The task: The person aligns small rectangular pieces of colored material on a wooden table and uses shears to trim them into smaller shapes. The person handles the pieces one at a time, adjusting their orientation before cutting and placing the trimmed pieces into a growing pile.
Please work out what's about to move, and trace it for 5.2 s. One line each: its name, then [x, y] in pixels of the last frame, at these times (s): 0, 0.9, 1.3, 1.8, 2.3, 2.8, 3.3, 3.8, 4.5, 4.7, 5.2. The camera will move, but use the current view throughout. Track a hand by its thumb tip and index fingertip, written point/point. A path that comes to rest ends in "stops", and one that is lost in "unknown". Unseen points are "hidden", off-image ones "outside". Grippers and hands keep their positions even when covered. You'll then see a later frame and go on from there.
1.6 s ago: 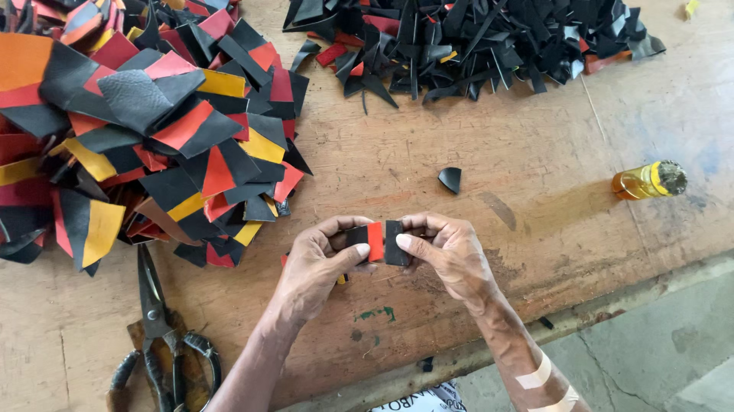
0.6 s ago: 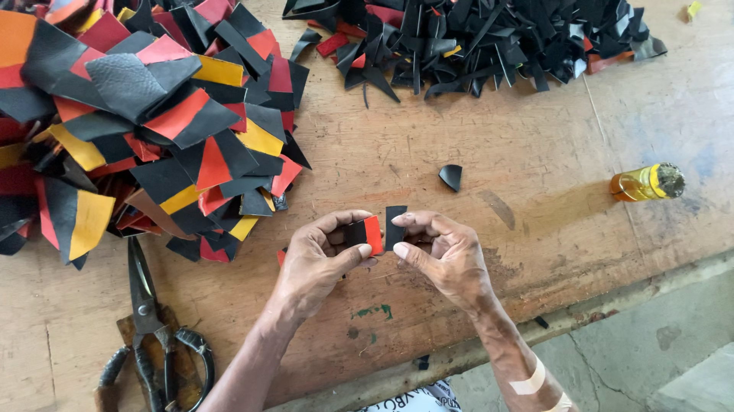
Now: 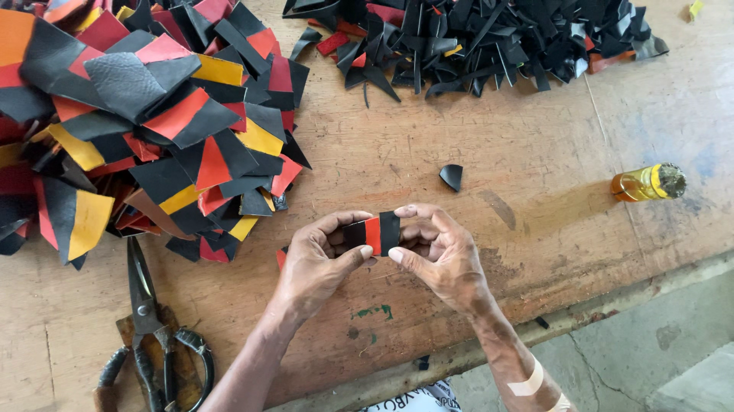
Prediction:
small black leather strip: [390, 231] [392, 233] [395, 238] [415, 223] [408, 227] [393, 225] [388, 227] [388, 229] [387, 234] stops
left hand: [371, 249]/[371, 219] [373, 250]/[367, 214] [366, 239]/[366, 214] [359, 236]/[366, 218] [361, 239]/[365, 216] [364, 241]/[365, 214] [367, 245]/[364, 212] [369, 251]/[366, 214] [372, 251]/[355, 204] [370, 251]/[353, 205] [365, 243]/[354, 219]
right hand: [394, 254]/[399, 214] [401, 239]/[399, 200] [402, 241]/[392, 216] [430, 220]/[435, 210] [421, 231]/[423, 219] [399, 238]/[410, 220] [395, 241]/[407, 220] [394, 242]/[405, 221] [390, 243]/[400, 222] [389, 245]/[398, 222] [389, 244]/[392, 222]

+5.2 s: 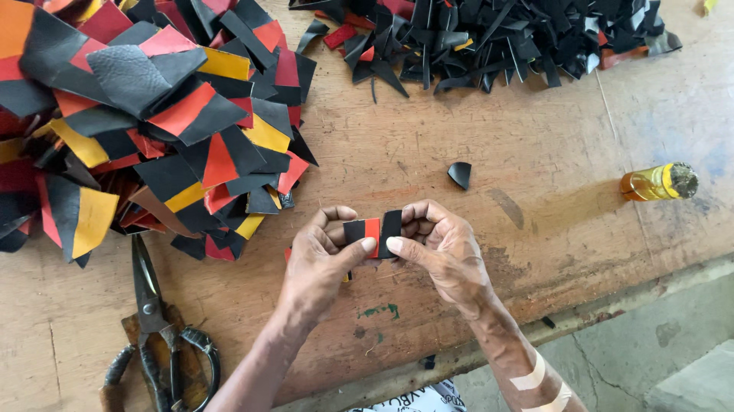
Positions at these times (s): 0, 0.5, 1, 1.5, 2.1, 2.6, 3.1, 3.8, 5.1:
black leather piece with red stripe: [364, 235] [362, 237] [364, 242] [370, 260] [378, 270] [389, 252] [403, 248] [406, 248] hidden
small black leather strip: [391, 232] [388, 240] [390, 243] [392, 249] [397, 258] [411, 240] [414, 229] [408, 225] hidden
black wedge-shaped rubbing tool: [460, 174] [460, 174] [460, 174] [460, 174] [460, 174] [458, 169] [474, 190] [420, 228] [397, 225]
left hand: [370, 241]/[358, 216] [376, 244]/[371, 222] [375, 243]/[374, 225] [375, 241]/[379, 241] [381, 250]/[383, 247] [357, 225]/[353, 199] [395, 268]/[400, 248] [390, 289]/[396, 252] [392, 296]/[396, 257]
right hand: [394, 242]/[397, 219] [391, 243]/[386, 230] [391, 235]/[389, 225] [394, 233]/[387, 224] [392, 241]/[390, 235] [452, 182]/[453, 174] [455, 193]/[464, 187] [417, 233]/[431, 235] [406, 232]/[415, 235]

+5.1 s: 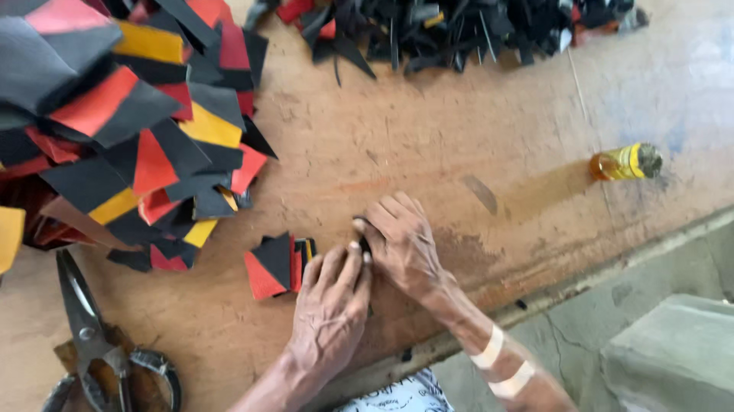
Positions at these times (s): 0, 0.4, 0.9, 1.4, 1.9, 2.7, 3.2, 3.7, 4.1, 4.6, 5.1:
black leather piece with red stripe: hidden [379, 244] [382, 241] [380, 243] [377, 240] [377, 237] [150, 130] stops
small black leather strip: hidden [386, 222] [390, 222] [388, 225] [383, 218] [390, 227] [146, 91] [130, 95] stops
black wedge-shaped rubbing tool: [361, 224] [393, 198] hidden hidden hidden [427, 224] [416, 233] stops
small stack of red and black leather pieces: [279, 267] [279, 267] [279, 267] [279, 267] [279, 267] [279, 267] [279, 267] [276, 260] [242, 229] [239, 252] [239, 252]
yellow and black leather piece: [309, 251] [309, 251] [309, 251] [309, 251] [309, 251] [309, 251] [309, 251] [298, 247] [302, 238] [345, 260] [357, 250]
small black leather strip: hidden hidden hidden hidden hidden hidden hidden hidden [346, 246] [359, 276] [394, 280]
left hand: [359, 298]/[362, 257] [364, 290]/[367, 257] [370, 300]/[377, 254] [366, 295]/[377, 253] [368, 295]/[378, 251] [379, 251]/[369, 230] [153, 164]/[55, 124] [280, 294]/[266, 228] [232, 256]/[227, 214] [313, 270]/[328, 241] [347, 264]/[338, 247]
right hand: [371, 231]/[381, 234] [378, 202]/[391, 210] [393, 234]/[402, 231] [389, 198]/[407, 216] [395, 236]/[410, 243] [425, 237]/[438, 201] [391, 244]/[393, 221] [299, 272]/[294, 252] [327, 252]/[318, 228] [374, 272]/[353, 250] [404, 280]/[405, 275]

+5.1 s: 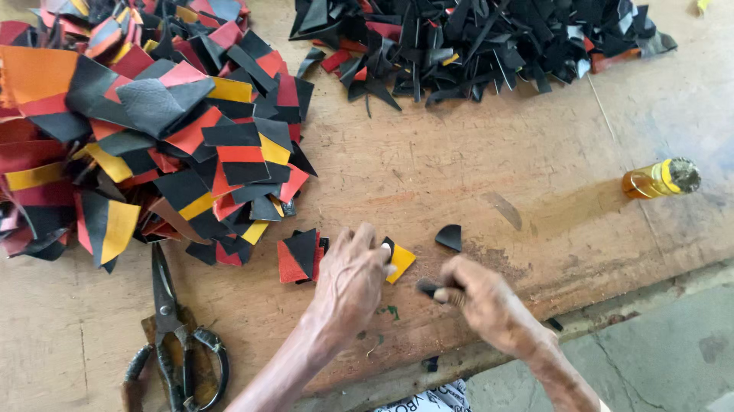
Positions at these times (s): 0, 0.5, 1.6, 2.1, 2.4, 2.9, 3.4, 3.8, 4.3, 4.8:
yellow and black leather piece: [396, 260] [390, 243] [371, 229] [373, 232] [372, 233] [369, 237] [377, 252] [380, 257] [383, 263] [394, 271]
small black leather strip: [430, 288] [426, 241] [402, 227] [402, 227] [401, 228] [399, 236] [404, 247] [405, 248] [406, 254] [412, 262]
left hand: [386, 271]/[379, 257] [399, 247]/[390, 232] [383, 238]/[377, 216] [391, 246]/[372, 203] [382, 237]/[367, 204] [385, 243]/[379, 220] [388, 243]/[385, 230] [387, 237]/[392, 236] [387, 241]/[390, 242] [394, 248]/[392, 251]
right hand: [439, 289]/[440, 285] [435, 255]/[431, 236] [409, 244]/[406, 219] [404, 242]/[402, 229] [407, 240]/[403, 231] [403, 242]/[398, 233] [401, 240]/[399, 232] [404, 234]/[399, 233] [398, 241]/[399, 238] [404, 246]/[406, 240]

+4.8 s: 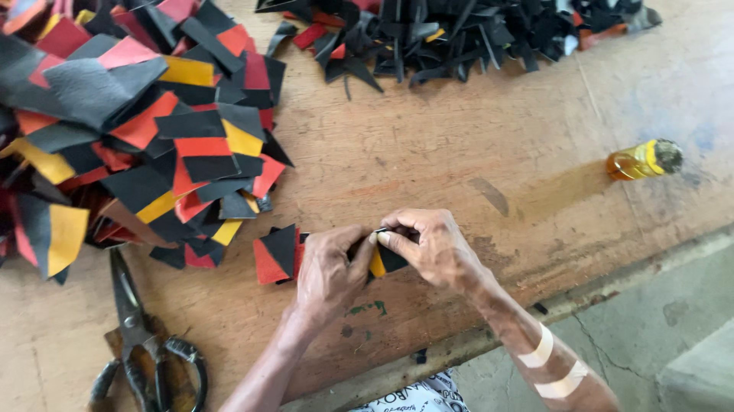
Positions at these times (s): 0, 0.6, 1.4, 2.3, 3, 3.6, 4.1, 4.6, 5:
black wedge-shaped rubbing tool: hidden [454, 239] hidden hidden hidden hidden [368, 201] [458, 228] [446, 236]
yellow and black leather piece: [374, 261] [388, 251] [381, 251] [379, 247] [379, 239] [378, 247] [374, 251] [381, 255] [192, 140]
small black leather strip: [392, 253] [411, 243] [399, 237] [395, 232] [404, 232] [401, 241] [402, 247] [403, 254] [249, 128]
left hand: [373, 238]/[371, 241] [381, 286]/[379, 247] [387, 282]/[382, 252] [385, 286]/[382, 257] [373, 286]/[373, 265] [366, 292]/[371, 267] [369, 286]/[370, 272] [377, 269]/[366, 239] [228, 165]/[169, 124]
right hand: [384, 236]/[386, 229] [432, 250]/[444, 245] [392, 241]/[400, 246] [389, 231]/[397, 236] [376, 244]/[386, 247] [378, 242]/[386, 246] [372, 194]/[383, 203] [444, 218]/[456, 205] [447, 216]/[459, 196]

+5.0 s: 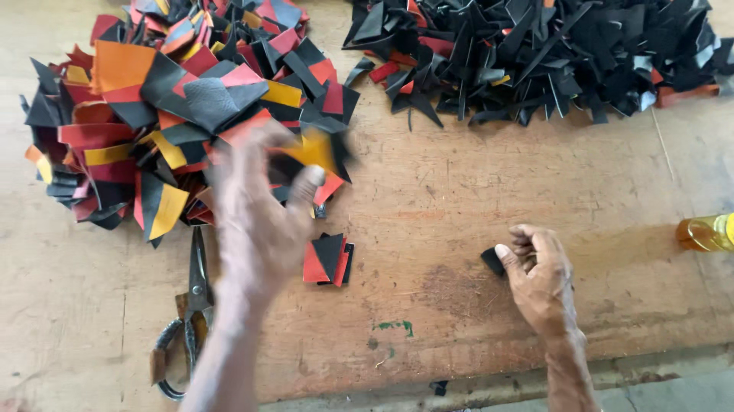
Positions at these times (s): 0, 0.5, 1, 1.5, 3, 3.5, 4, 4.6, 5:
black wedge-shaped rubbing tool: [494, 260] [493, 236] stops
small stack of red and black leather pieces: [328, 260] [336, 262] [344, 260] [349, 256] hidden hidden hidden hidden hidden
yellow and black leather piece: [303, 157] [270, 127] stops
small black leather strip: [341, 151] [289, 110] stops
red and black angular leather piece: hidden hidden hidden hidden [383, 224] [387, 229] [393, 236] [395, 241] [397, 244]
tapered black leather piece: hidden hidden [362, 253] [426, 268] [422, 229] [422, 229] [424, 233] [427, 242] [429, 243]
left hand: [316, 179]/[283, 145] [337, 272]/[332, 240] [348, 269]/[343, 257] [359, 259]/[353, 240] [393, 233]/[387, 222] [400, 244]/[391, 224] [403, 249]/[399, 229] [405, 257]/[408, 239] [406, 259]/[411, 243]
right hand: [500, 249]/[514, 231] [407, 260]/[404, 248] [370, 268]/[361, 231] [424, 263]/[425, 242] [430, 246]/[436, 221] [423, 246]/[433, 218] [420, 248]/[424, 230] [421, 259]/[423, 242] [422, 264]/[418, 246]

